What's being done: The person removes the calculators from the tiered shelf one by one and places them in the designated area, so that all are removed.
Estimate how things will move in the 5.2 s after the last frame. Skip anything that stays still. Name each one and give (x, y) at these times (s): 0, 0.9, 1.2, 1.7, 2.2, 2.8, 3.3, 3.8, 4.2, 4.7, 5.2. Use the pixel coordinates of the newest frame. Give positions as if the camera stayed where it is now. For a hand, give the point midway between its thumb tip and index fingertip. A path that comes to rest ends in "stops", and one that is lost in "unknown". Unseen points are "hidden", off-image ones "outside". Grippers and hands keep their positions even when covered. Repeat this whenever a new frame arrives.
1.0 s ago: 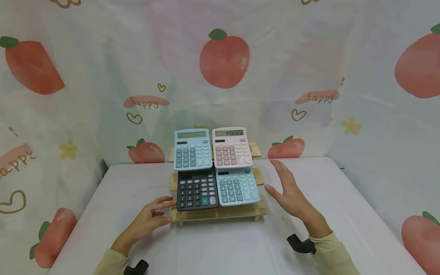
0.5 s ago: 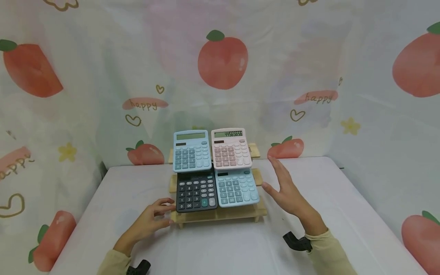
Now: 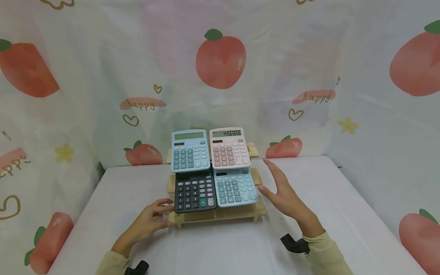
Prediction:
light blue calculator: (235, 187) (235, 187) (235, 187) (235, 187) (235, 187) (235, 186) (238, 188) (249, 190) (259, 193) (271, 191) (283, 181)
right hand: (268, 173) (265, 175) (262, 178) (259, 182) (256, 183) (258, 182) (261, 184) (273, 188) (283, 190) (295, 189) (306, 183)

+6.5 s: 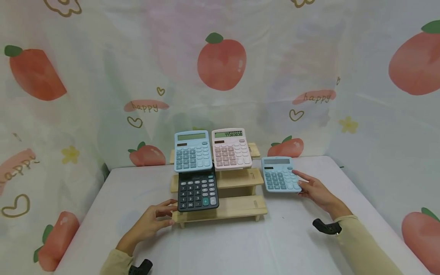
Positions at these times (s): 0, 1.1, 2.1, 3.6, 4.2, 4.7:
right hand: (302, 176) (295, 179) (296, 178) (283, 176) (265, 184) (246, 192)

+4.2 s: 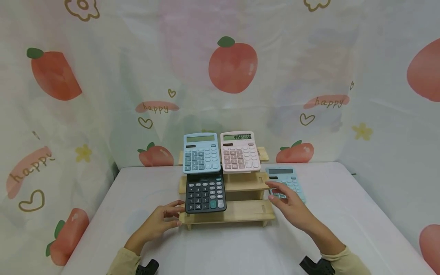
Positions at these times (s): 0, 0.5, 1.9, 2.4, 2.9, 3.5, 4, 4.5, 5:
black calculator: (206, 192) (206, 192) (205, 192) (205, 192) (205, 193) (207, 195) (211, 204) (220, 210) (232, 212)
right hand: (274, 189) (254, 195) (230, 191) (231, 191) (231, 191) (233, 196) (239, 204) (248, 209) (260, 212)

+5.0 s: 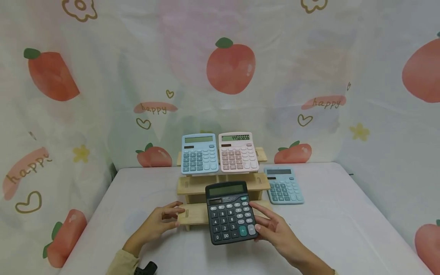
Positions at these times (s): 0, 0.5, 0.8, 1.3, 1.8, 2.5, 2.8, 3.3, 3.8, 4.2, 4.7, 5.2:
black calculator: (230, 212) (240, 212) (246, 211) (255, 208) (266, 206) (289, 201) (299, 198) (310, 191) (315, 187) (320, 182) stops
right hand: (258, 212) (267, 213) (273, 213) (282, 212) (293, 209) (317, 203) (326, 200) (336, 194) (341, 190) (345, 185) stops

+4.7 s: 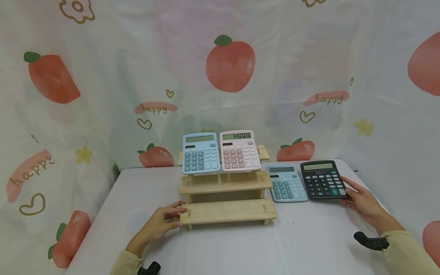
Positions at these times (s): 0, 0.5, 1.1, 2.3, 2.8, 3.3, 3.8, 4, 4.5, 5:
right hand: (351, 182) (350, 183) (350, 184) (348, 184) (348, 182) (347, 185) (350, 185) (352, 183) (350, 177) (332, 176)

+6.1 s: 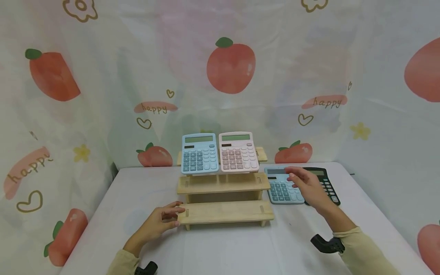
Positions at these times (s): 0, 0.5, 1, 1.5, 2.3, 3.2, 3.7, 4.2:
right hand: (294, 172) (279, 168) (269, 165) (265, 160) (263, 159) (264, 159) stops

